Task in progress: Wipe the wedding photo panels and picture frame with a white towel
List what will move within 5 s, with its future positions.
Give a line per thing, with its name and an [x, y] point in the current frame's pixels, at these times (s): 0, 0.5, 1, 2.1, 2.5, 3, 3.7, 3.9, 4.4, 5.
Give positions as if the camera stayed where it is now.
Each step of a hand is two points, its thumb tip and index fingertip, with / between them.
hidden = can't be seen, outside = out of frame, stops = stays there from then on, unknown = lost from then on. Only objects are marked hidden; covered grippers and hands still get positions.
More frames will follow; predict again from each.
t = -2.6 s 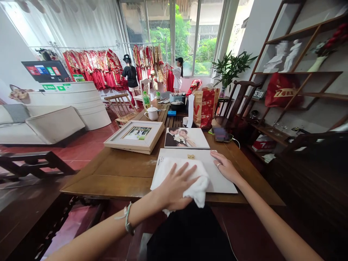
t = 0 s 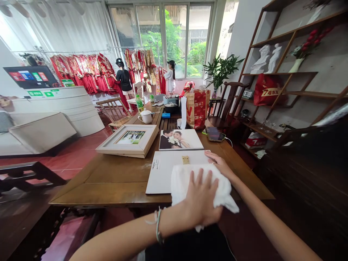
white towel: [200, 188] [193, 173] [186, 162] [168, 162] [166, 179] [165, 160] [165, 160] [165, 164] [165, 182] [170, 187]
left hand: [225, 208]/[218, 180] [208, 191]/[210, 169] [199, 171]/[200, 159] [176, 169]/[179, 158] [170, 196]/[180, 175] [172, 168]/[176, 154] [175, 168]/[177, 154] [174, 173]/[177, 157] [174, 197]/[180, 172] [181, 206]/[184, 174]

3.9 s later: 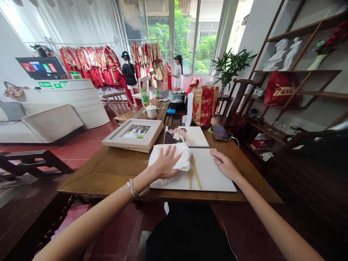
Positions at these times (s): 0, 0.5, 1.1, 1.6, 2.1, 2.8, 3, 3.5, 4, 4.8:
white towel: [170, 160] [170, 178] [174, 183] [173, 156] [175, 179] [177, 180] [178, 179] [186, 180] [189, 158] [200, 164]
left hand: [178, 170]/[182, 154] [178, 194]/[185, 169] [185, 203]/[189, 171] [182, 165]/[186, 153] [180, 195]/[189, 179] [185, 193]/[193, 180] [185, 192]/[193, 178] [197, 203]/[209, 175] [204, 163]/[203, 154] [219, 172]/[213, 155]

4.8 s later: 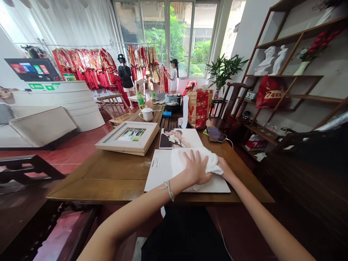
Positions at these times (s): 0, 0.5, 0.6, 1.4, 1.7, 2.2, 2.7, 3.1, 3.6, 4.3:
white towel: [195, 166] [207, 195] [206, 197] [196, 198] [189, 173] [189, 183] [182, 159] [167, 166] [163, 165] [161, 190]
left hand: [213, 174]/[207, 156] [233, 226]/[225, 186] [233, 230]/[225, 189] [217, 229]/[217, 192] [206, 184]/[205, 166] [208, 207]/[206, 176] [196, 165]/[195, 155] [177, 176]/[180, 163] [172, 176]/[175, 161] [169, 214]/[180, 182]

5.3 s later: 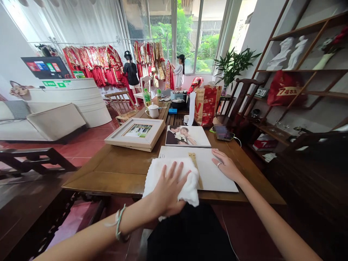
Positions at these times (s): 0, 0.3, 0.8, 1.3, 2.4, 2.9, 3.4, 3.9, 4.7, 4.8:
white towel: [171, 182] [172, 154] [175, 188] [180, 159] [201, 183] [200, 160] [213, 196] [195, 163] [193, 172] [196, 185]
left hand: [186, 201]/[190, 173] [184, 162]/[185, 151] [187, 214]/[196, 181] [195, 169]/[195, 152] [220, 208]/[220, 177] [220, 171]/[212, 151] [241, 233]/[235, 193] [212, 177]/[211, 161] [212, 190]/[209, 166] [216, 210]/[214, 179]

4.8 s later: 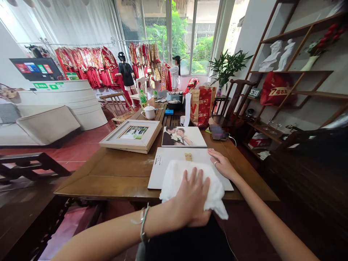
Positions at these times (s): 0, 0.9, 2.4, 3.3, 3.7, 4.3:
white towel: [192, 186] [172, 181] [169, 159] [170, 163] [168, 179] [191, 168]
left hand: [212, 210]/[209, 179] [181, 201]/[190, 175] [178, 169]/[181, 156] [179, 175]/[185, 158] [174, 195]/[185, 172] [207, 188]/[207, 164]

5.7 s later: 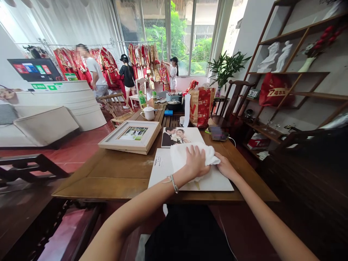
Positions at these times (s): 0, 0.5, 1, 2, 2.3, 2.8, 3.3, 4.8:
white towel: [193, 159] [208, 192] [190, 158] [175, 161] [174, 182] [167, 157] hidden [167, 166]
left hand: [210, 165]/[203, 150] [233, 222]/[225, 185] [205, 161]/[201, 153] [186, 168]/[188, 156] [185, 200]/[191, 178] [175, 167]/[177, 155] unknown

